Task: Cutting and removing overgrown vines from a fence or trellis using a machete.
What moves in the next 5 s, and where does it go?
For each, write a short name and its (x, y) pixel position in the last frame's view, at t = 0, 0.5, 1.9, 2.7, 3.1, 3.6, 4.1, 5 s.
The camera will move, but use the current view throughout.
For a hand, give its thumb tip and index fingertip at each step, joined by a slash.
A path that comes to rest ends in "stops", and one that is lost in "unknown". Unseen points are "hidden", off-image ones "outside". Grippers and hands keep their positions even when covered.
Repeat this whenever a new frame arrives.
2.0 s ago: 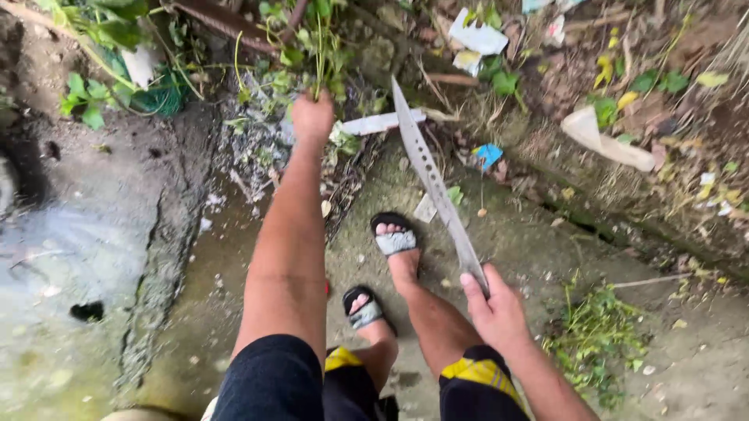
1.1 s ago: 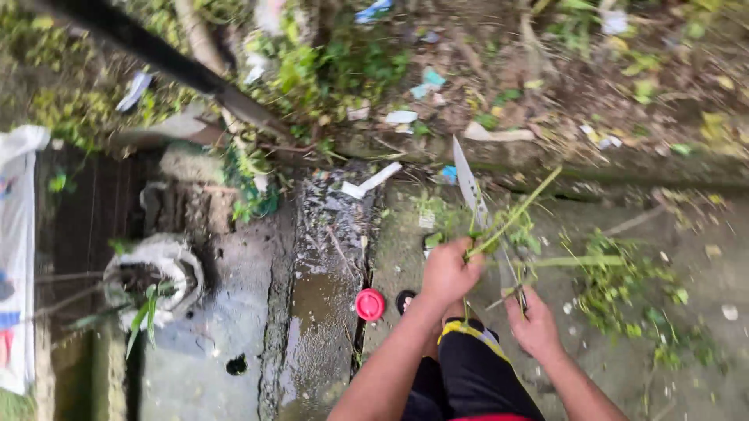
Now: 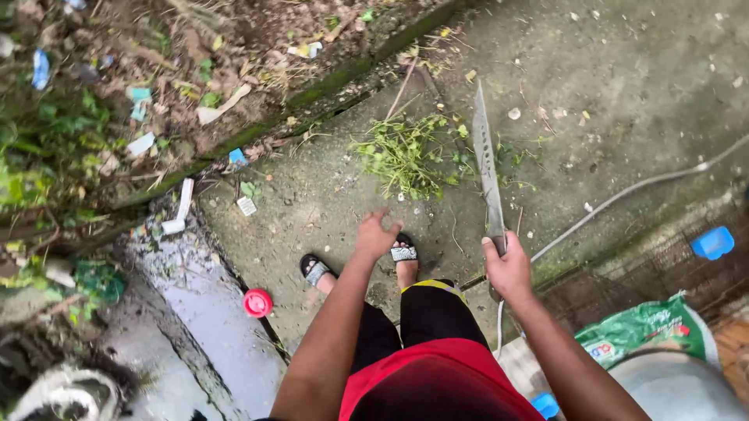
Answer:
machete with holes in the blade: (490, 187) (262, 226) outside outside outside outside outside outside
left hand: (398, 224)/(382, 209) (245, 327)/(233, 322) outside outside outside outside outside outside
right hand: (482, 241)/(489, 247) (330, 279)/(338, 273) outside outside outside outside outside outside

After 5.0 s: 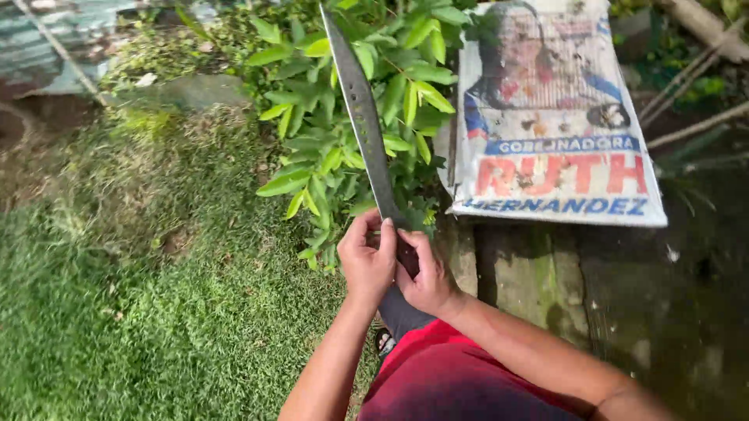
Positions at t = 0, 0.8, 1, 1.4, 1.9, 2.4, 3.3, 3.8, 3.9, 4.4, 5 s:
machete with holes in the blade: (370, 140) (511, 161) (511, 153) (517, 83) outside outside outside outside outside outside outside
left hand: (386, 221)/(380, 212) (485, 198)/(487, 193) (483, 197)/(484, 192) (461, 144)/(460, 136) (212, 95)/(204, 92) outside outside outside outside outside outside
right hand: (394, 260)/(401, 230) (480, 217)/(499, 197) (482, 201)/(500, 182) (460, 169)/(478, 156) (247, 115)/(247, 94) outside outside outside outside outside outside

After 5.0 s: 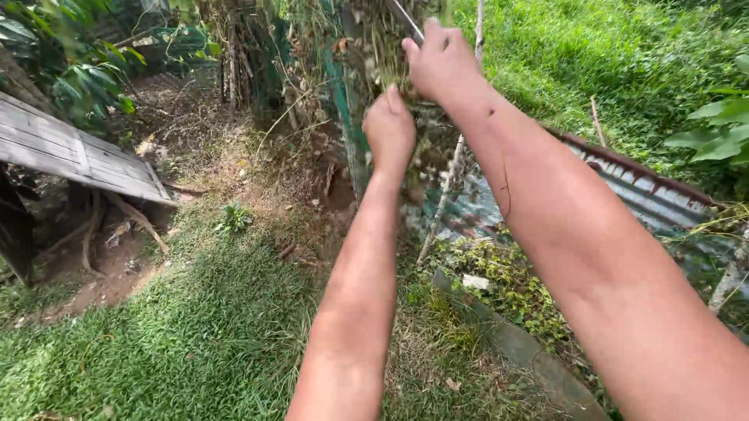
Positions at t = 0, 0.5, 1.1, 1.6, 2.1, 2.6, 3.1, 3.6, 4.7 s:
machete with holes in the blade: (405, 18) (432, 102) (444, 201) (464, 220) (463, 309) (469, 406) (338, 303) (326, 180) outside
thick bundle of dry vines: (384, 64) (392, 147) (416, 222) (401, 222) (386, 345) outside (223, 264) (200, 74) outside
left hand: (386, 77)/(395, 96) (385, 169)/(391, 182) (410, 247)/(411, 255) (395, 243)/(399, 246) (378, 370)/(377, 379) outside (250, 287)/(238, 288) (233, 93)/(215, 91) outside
right hand: (409, 40)/(429, 35) (433, 125)/(450, 124) (445, 218)/(452, 206) (478, 255)/(488, 249) (483, 347)/(493, 349) outside (342, 363)/(346, 369) (301, 270)/(306, 276) (224, 87)/(232, 96)

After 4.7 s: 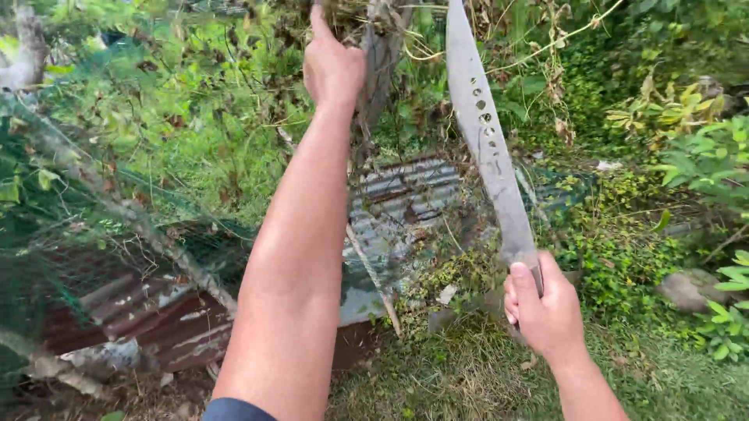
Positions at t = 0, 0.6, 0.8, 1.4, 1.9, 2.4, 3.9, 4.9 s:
machete with holes in the blade: (488, 140) (348, 57) (362, 132) (411, 127) (372, 188) (535, 142) (286, 188) (241, 203)
thick bundle of dry vines: (345, 23) (309, 81) (312, 94) (302, 108) (307, 134) (306, 138) (236, 252) (173, 294)
left hand: (357, 49)/(317, 3) (326, 109)/(303, 85) (336, 114)/(314, 87) (329, 117)/(304, 85) (334, 138)/(332, 154) (346, 148)/(339, 168) (271, 263)/(274, 277) (202, 312)/(208, 324)
right hand: (517, 260)/(512, 266) (349, 124)/(358, 134) (385, 175)/(389, 182) (426, 173)/(424, 179) (399, 245)/(404, 251) (546, 262)/(550, 269) (331, 257)/(338, 254) (288, 278)/(297, 279)

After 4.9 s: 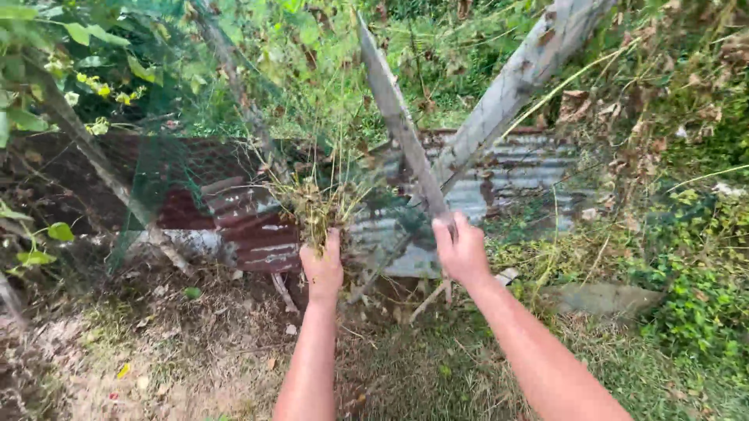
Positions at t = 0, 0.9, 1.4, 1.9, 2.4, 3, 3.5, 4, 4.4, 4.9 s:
machete with holes in the blade: (406, 134) (459, 273) (660, 373) (431, 207) (587, 369) outside outside outside (677, 116) (662, 251)
thick bundle of dry vines: (318, 208) (416, 308) (547, 380) (548, 419) outside outside outside stops
thin bunch of dry vine stems: hidden hidden hidden hidden hidden hidden (671, 104) (668, 146) (607, 177) (558, 199)
left hand: (335, 231)/(335, 243) (425, 335)/(421, 354) outside outside outside outside/(664, 406) (680, 142)/(613, 137) (648, 193)/(635, 215) (595, 215)/(588, 236) (546, 224)/(543, 252)
right hand: (435, 222)/(439, 224) (483, 346)/(486, 347) outside (538, 299)/(540, 284) (606, 396)/(618, 400) outside outside outside (693, 205)/(703, 204) (728, 342)/(729, 332)

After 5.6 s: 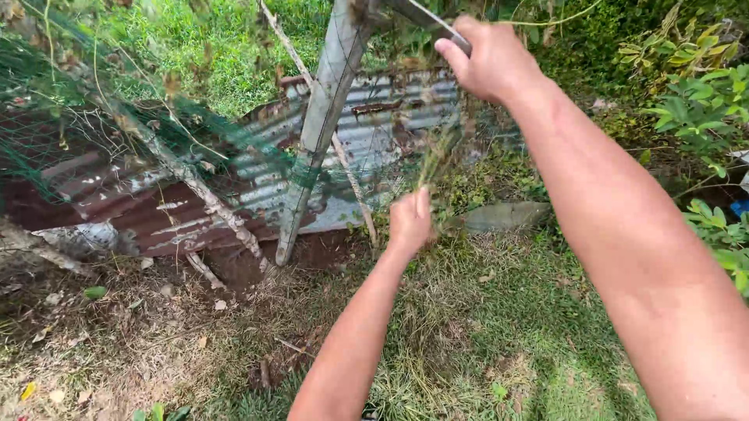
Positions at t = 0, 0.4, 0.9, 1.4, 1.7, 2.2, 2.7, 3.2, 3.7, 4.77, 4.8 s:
machete with holes in the blade: (415, 14) (458, 197) (466, 200) (544, 351) (543, 392) (434, 213) (505, 342) outside outside (498, 383) (499, 383)
thin bunch of dry vine stems: (435, 164) (437, 232) (464, 262) (409, 316) (395, 350) (402, 370) (414, 419) (476, 341) (475, 342) hidden hidden
left hand: (418, 190)/(422, 214) (428, 260)/(424, 278) (455, 293)/(453, 315) (407, 349)/(407, 374) (387, 392)/(388, 420) (400, 402)/outside outside (469, 362)/(462, 369) (442, 286)/(407, 271) (412, 369)/(411, 368) (417, 362)/(415, 367)
right hand: (446, 47)/(462, 49) (485, 236)/(489, 239) (516, 254)/(527, 255) (563, 373)/(572, 378) outside (447, 238)/(452, 229) (533, 374)/(545, 377) outside outside outside outside

